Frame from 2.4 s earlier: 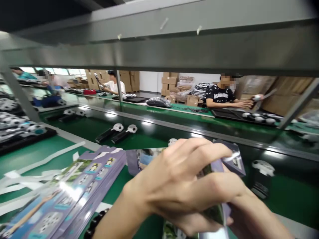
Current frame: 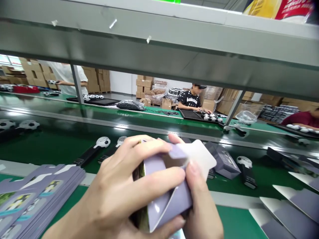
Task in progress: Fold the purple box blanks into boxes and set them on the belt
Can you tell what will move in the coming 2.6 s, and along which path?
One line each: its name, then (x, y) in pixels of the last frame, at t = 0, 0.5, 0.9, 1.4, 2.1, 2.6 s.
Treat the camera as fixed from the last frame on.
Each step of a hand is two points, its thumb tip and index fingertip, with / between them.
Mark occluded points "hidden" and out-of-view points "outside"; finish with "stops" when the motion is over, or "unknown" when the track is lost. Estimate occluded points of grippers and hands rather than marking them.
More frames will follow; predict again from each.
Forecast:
purple printed box: (164, 186) (154, 184) (157, 182) (176, 164) (184, 157) (191, 158)
purple printed box: hidden hidden hidden (160, 220) (160, 220) (159, 214)
left hand: (175, 205)/(183, 178) (152, 191)/(179, 177) (162, 193)/(179, 178) (169, 183)/(176, 146) (158, 186)/(168, 161) (154, 200)/(148, 189)

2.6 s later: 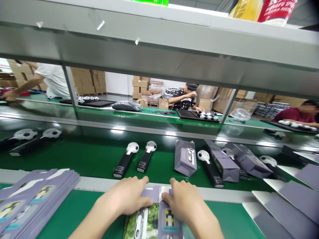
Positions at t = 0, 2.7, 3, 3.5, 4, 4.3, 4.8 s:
purple printed box: (154, 214) (150, 191) (145, 183) (143, 180) (147, 184) (145, 190) (154, 177)
left hand: (149, 201)/(144, 189) (174, 207)/(175, 169) (160, 201)/(163, 178) (160, 196)/(159, 190) (162, 209)/(159, 205) (161, 208)/(162, 194) outside/(172, 180)
right hand: (169, 193)/(171, 190) (178, 150)/(161, 132) (201, 151)/(158, 140) (178, 150)/(155, 143) (172, 154)/(136, 168) (149, 172)/(139, 157) (154, 171)/(157, 142)

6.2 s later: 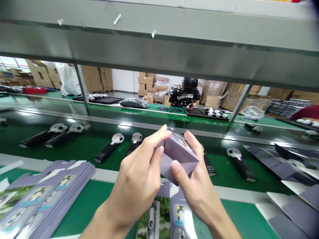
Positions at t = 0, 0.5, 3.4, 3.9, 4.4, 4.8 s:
purple printed box: (175, 157) (180, 143) (290, 157) stops
purple printed box: (163, 216) (163, 216) hidden hidden (218, 138) (292, 161)
purple printed box: hidden hidden hidden hidden (175, 209) (163, 215)
left hand: (161, 149)/(170, 133) (181, 175)/(198, 161) unknown
right hand: (172, 161)/(184, 135) (209, 139)/(198, 137) unknown

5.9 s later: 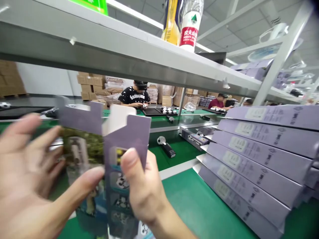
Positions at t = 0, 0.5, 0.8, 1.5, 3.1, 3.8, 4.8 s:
purple printed box: (106, 169) (106, 172) (105, 173) (118, 176) (178, 141) stops
purple printed box: hidden hidden (127, 211) (127, 211) (132, 163) (115, 183) (178, 138)
purple printed box: hidden hidden hidden hidden (135, 231) (135, 231) (130, 227)

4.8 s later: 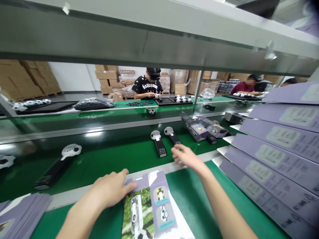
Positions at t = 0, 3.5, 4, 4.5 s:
purple printed box: (149, 207) (153, 126) (205, 125) (205, 125)
purple printed box: hidden (151, 208) (152, 210) (148, 176)
left hand: (131, 181)/(126, 175) (138, 171)/(135, 148) (137, 187)/(130, 185) unknown
right hand: (173, 147)/(174, 149) (182, 122)/(172, 121) (156, 166)/(161, 159) (145, 142)/(155, 123)

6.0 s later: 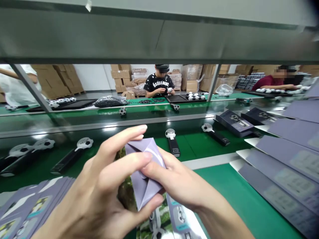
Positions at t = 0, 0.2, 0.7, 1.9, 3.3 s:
purple printed box: (141, 173) (148, 170) (210, 128) stops
purple printed box: (164, 220) (164, 220) (163, 206) (168, 161) (188, 129)
left hand: (154, 190)/(146, 160) (162, 199)/(153, 147) (152, 182)/(146, 169) (175, 191)/(159, 158) (149, 172)/(142, 169)
right hand: (133, 163)/(127, 153) (149, 144)/(142, 138) (175, 157)/(178, 153) (181, 143)/(161, 135) (198, 131)/(206, 127)

